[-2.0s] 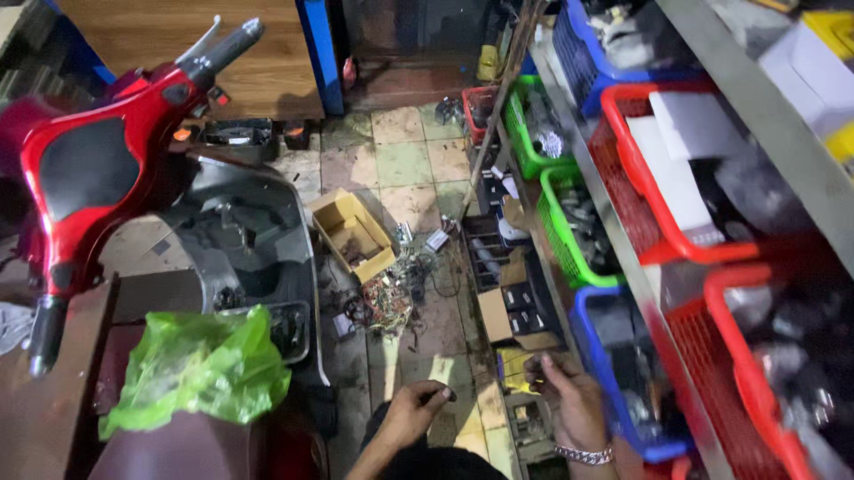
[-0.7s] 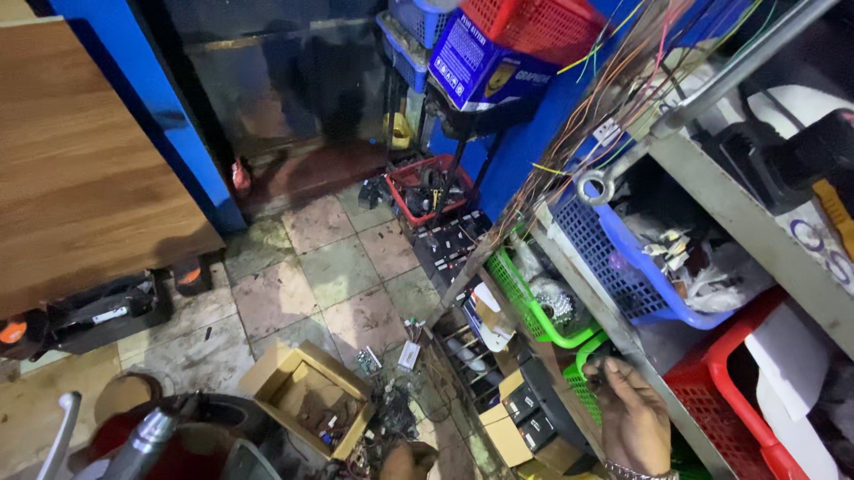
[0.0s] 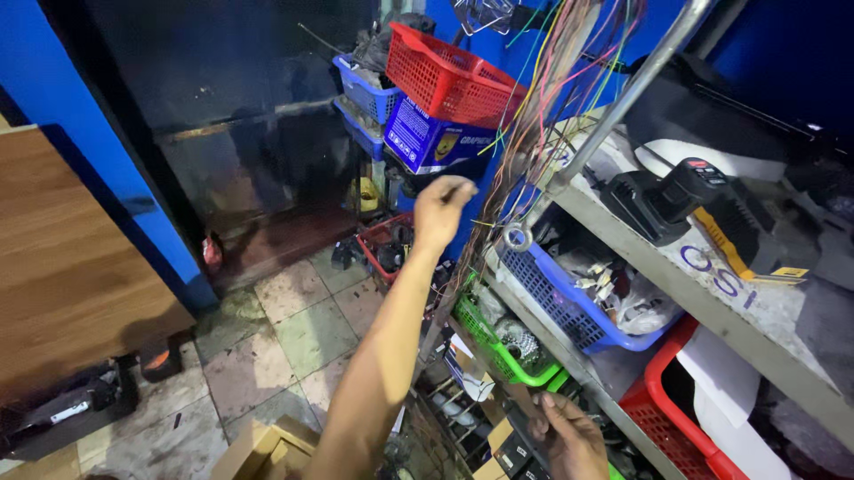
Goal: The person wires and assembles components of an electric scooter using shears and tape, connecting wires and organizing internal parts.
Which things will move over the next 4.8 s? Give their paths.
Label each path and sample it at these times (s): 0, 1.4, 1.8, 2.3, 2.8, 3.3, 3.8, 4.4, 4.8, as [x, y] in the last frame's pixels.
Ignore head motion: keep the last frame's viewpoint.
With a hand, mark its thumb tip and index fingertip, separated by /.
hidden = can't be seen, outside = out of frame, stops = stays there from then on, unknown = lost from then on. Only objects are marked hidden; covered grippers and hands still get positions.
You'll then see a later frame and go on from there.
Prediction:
thin dark wires: hidden [487, 169] [441, 205] [432, 244] [439, 273] [424, 318] [415, 407] [423, 461] outside
left hand: [476, 191]/[475, 184] [475, 178]/[477, 172] [429, 196]/[432, 191] [425, 249]/[422, 238] [431, 268]/[429, 256] [415, 326]/[413, 318] outside outside [479, 237]/[477, 227]
right hand: [550, 401]/[539, 399] [537, 415]/[525, 413] [529, 415]/[520, 413] [527, 417]/[520, 413] [510, 406]/[501, 405] [479, 387]/[471, 374] [435, 375]/[430, 370] [445, 458]/[448, 459] outside

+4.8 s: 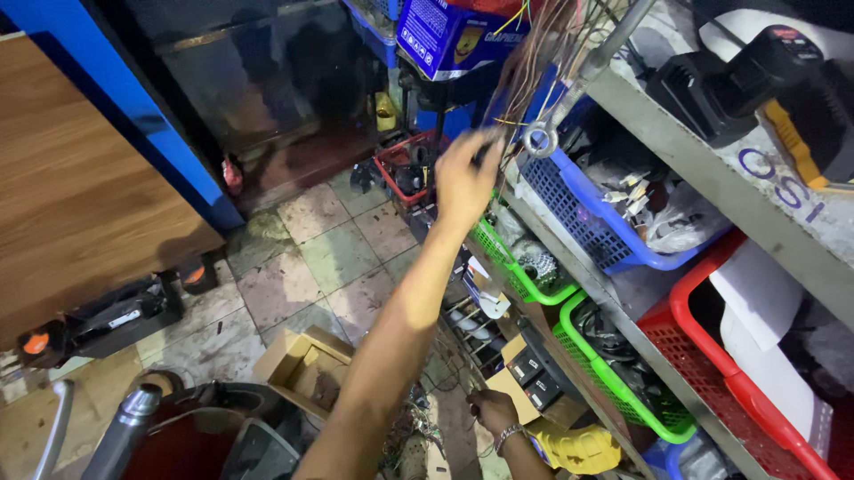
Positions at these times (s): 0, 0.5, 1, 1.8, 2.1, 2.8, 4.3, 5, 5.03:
left hand: [497, 142]/[495, 131] [498, 73]/[507, 63] [522, 79]/[523, 65] [530, 78]/[529, 71] [518, 74]/[510, 66] [485, 101]/[490, 83] [465, 115]/[462, 107] [406, 319]/[404, 320] [405, 321]/[403, 322]

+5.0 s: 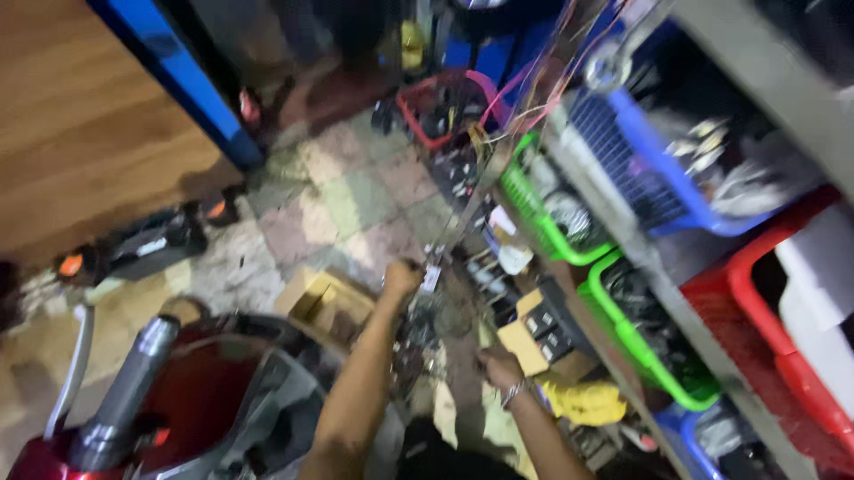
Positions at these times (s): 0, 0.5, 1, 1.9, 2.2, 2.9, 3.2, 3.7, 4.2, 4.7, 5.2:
thin dark wires: [470, 340] [457, 343] [464, 368] [493, 403] [503, 465] outside outside outside outside outside outside
left hand: [424, 266]/[422, 266] [409, 287]/[412, 289] [434, 430]/[439, 428] [410, 469]/[407, 461] [503, 457]/[502, 463] [555, 470]/[551, 466] [575, 473]/[570, 466] outside/[595, 474] outside outside outside
right hand: [477, 349]/[477, 350] [473, 362]/[468, 362] [470, 345]/[461, 346] [500, 412]/[492, 418] outside outside outside outside outside outside outside

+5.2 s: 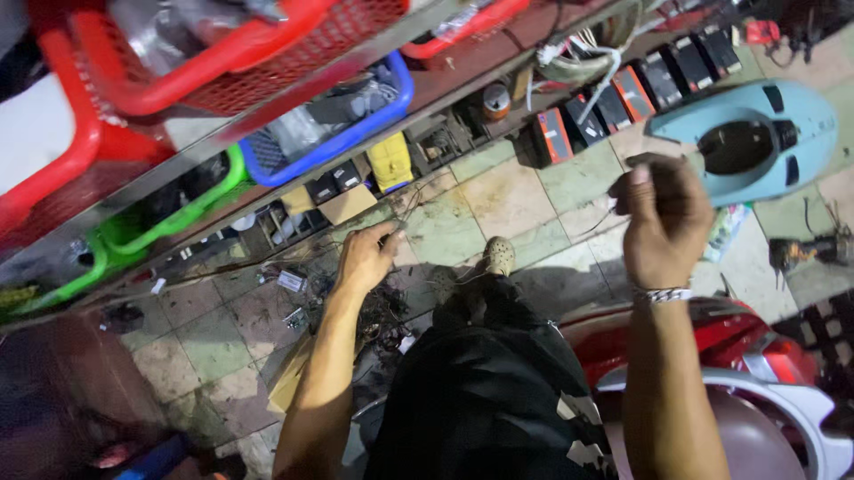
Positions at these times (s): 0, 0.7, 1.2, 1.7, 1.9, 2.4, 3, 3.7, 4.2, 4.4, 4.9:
thin dark wires: [514, 264] [600, 236] outside outside outside outside hidden hidden outside outside outside
left hand: [404, 232]/[396, 222] [529, 226]/[527, 205] outside outside outside outside outside outside outside outside outside
right hand: [638, 168]/[636, 165] [719, 220]/[708, 215] outside outside outside outside outside outside outside outside outside

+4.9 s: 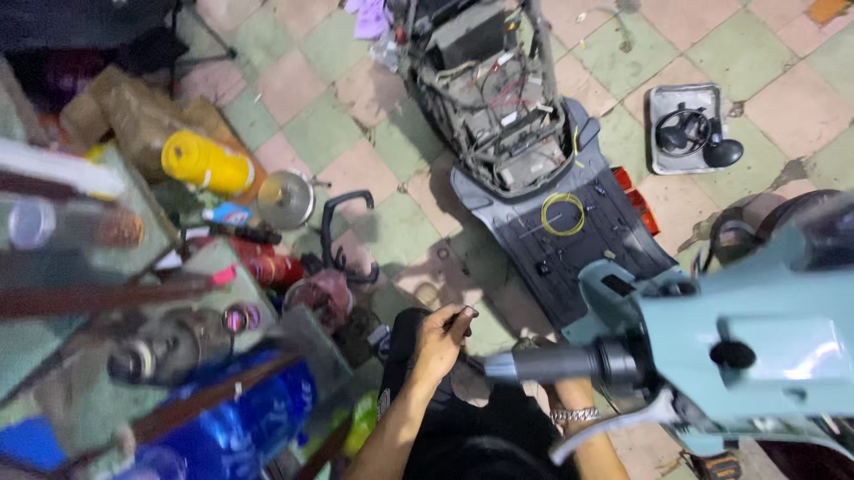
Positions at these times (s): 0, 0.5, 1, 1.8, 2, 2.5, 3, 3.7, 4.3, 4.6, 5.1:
thin dark wires: [487, 327] [495, 291] [492, 315] hidden hidden hidden hidden [557, 423] [555, 411] [562, 423] [556, 425]
shears with red and yellow handles: hidden outside outside [474, 294] [547, 412] outside outside [611, 460] [591, 437] [582, 457] [576, 460]
left hand: [469, 312]/[474, 316] [430, 95]/[422, 92] [460, 4]/outside [451, 269]/[449, 262] [509, 371]/[505, 368] outside outside [540, 412]/[536, 410] [554, 412]/[550, 400] [558, 423]/[560, 421] [555, 428]/[556, 419]
right hand: [549, 353]/[541, 347] [503, 302]/[505, 293] [496, 332]/[503, 328] [526, 367]/[536, 359] [533, 387]/[532, 382] outside outside [604, 465]/[595, 447] [581, 429]/[586, 419] [570, 453]/[578, 436] [562, 455]/[574, 437]

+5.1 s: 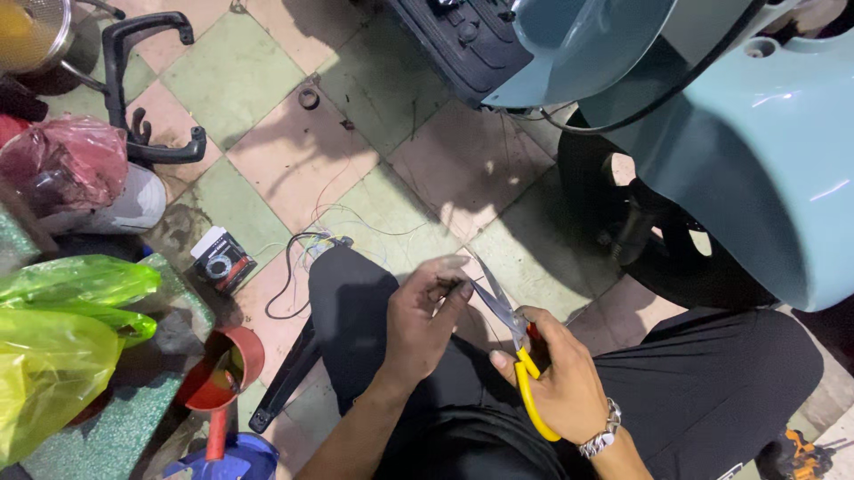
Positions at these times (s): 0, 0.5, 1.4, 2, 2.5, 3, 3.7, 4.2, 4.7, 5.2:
thin dark wires: [470, 281] [468, 299] [470, 308] [482, 309] [459, 253] [471, 274] [490, 302] [492, 302] [490, 309] [465, 292]
shears with red and yellow handles: [518, 341] [510, 340] [512, 338] [515, 330] [526, 313] [529, 286] [542, 286] [560, 303] [572, 298] [524, 337]
left hand: [469, 287]/[469, 267] [474, 304]/[469, 297] [464, 303]/[477, 308] [470, 287]/[475, 300] [451, 195]/[450, 198] [450, 228]/[456, 229] [476, 318]/[480, 306] [478, 313]/[484, 299] [454, 311]/[452, 308] [462, 296]/[469, 288]
right hand: [492, 356]/[520, 314] [486, 349]/[512, 317] [488, 348]/[515, 309] [515, 333]/[490, 333] [504, 306]/[521, 299] [497, 289]/[508, 265] [505, 289]/[518, 271] [512, 314]/[531, 282] [523, 302]/[550, 273] [497, 340]/[525, 301]

